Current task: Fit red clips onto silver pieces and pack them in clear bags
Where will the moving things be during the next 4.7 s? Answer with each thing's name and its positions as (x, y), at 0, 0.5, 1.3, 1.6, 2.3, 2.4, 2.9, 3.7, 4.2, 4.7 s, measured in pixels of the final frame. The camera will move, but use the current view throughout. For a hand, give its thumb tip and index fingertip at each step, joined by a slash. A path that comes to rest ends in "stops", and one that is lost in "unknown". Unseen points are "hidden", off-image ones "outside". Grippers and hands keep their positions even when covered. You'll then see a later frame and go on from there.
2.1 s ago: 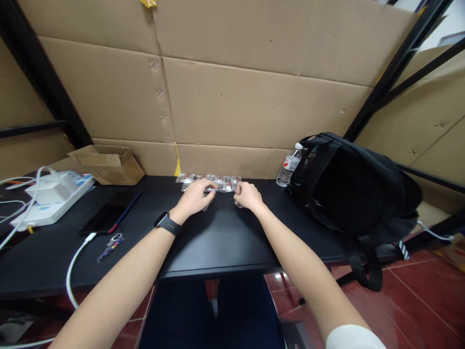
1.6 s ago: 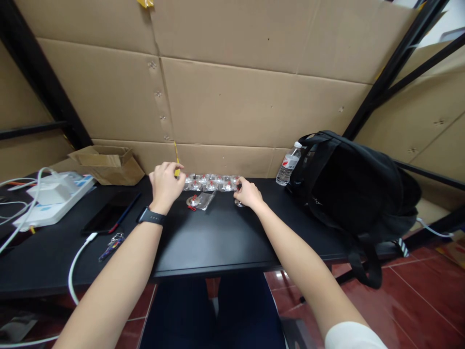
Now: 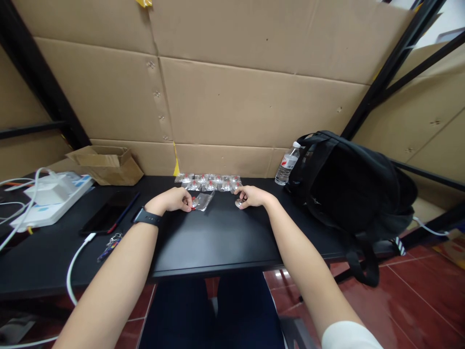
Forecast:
silver disc with red clip: (191, 204) (193, 199) (210, 189) (210, 188) (209, 187) (209, 187) (207, 184) (197, 195) (208, 189) (215, 185)
round silver piece: (239, 203) (238, 205) (234, 201) (224, 185) (217, 185) (217, 185) (221, 191) (232, 205) (227, 196) (220, 187)
left hand: (190, 212)/(190, 210) (204, 190)/(200, 191) (217, 190)/(218, 190) (218, 188)/(219, 189) (214, 185)/(217, 187) (213, 186)/(216, 188) (208, 182)/(212, 179) (195, 191)/(195, 195) (207, 184)/(207, 189) (217, 184)/(217, 185)
right hand: (241, 209)/(235, 196) (242, 213)/(235, 199) (239, 210)/(228, 201) (228, 193)/(223, 179) (216, 193)/(219, 184) (219, 189)/(220, 187) (225, 193)/(227, 196) (234, 207)/(236, 206) (230, 197)/(231, 198) (221, 185)/(223, 186)

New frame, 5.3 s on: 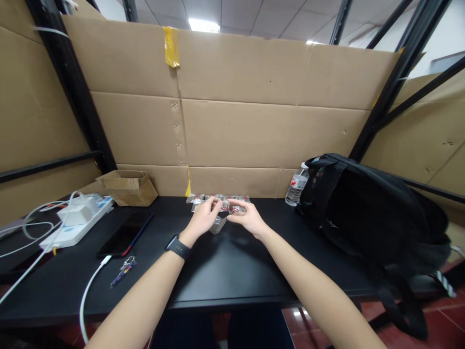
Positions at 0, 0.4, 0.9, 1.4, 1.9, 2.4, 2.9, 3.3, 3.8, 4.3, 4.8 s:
silver disc with red clip: (229, 207) (242, 211) (244, 213) (245, 224) (235, 224) (232, 221) (230, 219) (230, 211) (231, 218) (229, 216) (225, 221)
round silver piece: (234, 209) (240, 213) (242, 216) (243, 226) (234, 225) (232, 222) (230, 220) (230, 212) (232, 220) (229, 217) (226, 222)
small clear plastic bag: (218, 225) (227, 226) (229, 227) (229, 227) (226, 225) (230, 226) (231, 224) (230, 213) (232, 220) (230, 217) (227, 222)
left hand: (222, 203)/(223, 204) (225, 234)/(232, 232) (220, 233)/(234, 235) (224, 247)/(237, 240) (225, 248)/(238, 238) (222, 246)/(236, 238) (224, 226)/(226, 222) (221, 216)/(221, 214) (223, 223)/(226, 221) (223, 216)/(224, 217) (226, 227)/(225, 216)
right hand: (228, 219)/(227, 200) (240, 220)/(236, 207) (243, 223)/(239, 212) (241, 239)/(243, 229) (236, 231)/(238, 224) (231, 220)/(234, 215) (236, 225)/(234, 219) (236, 215)/(239, 215) (239, 224)/(233, 219) (235, 216)/(231, 217) (231, 224)/(229, 214)

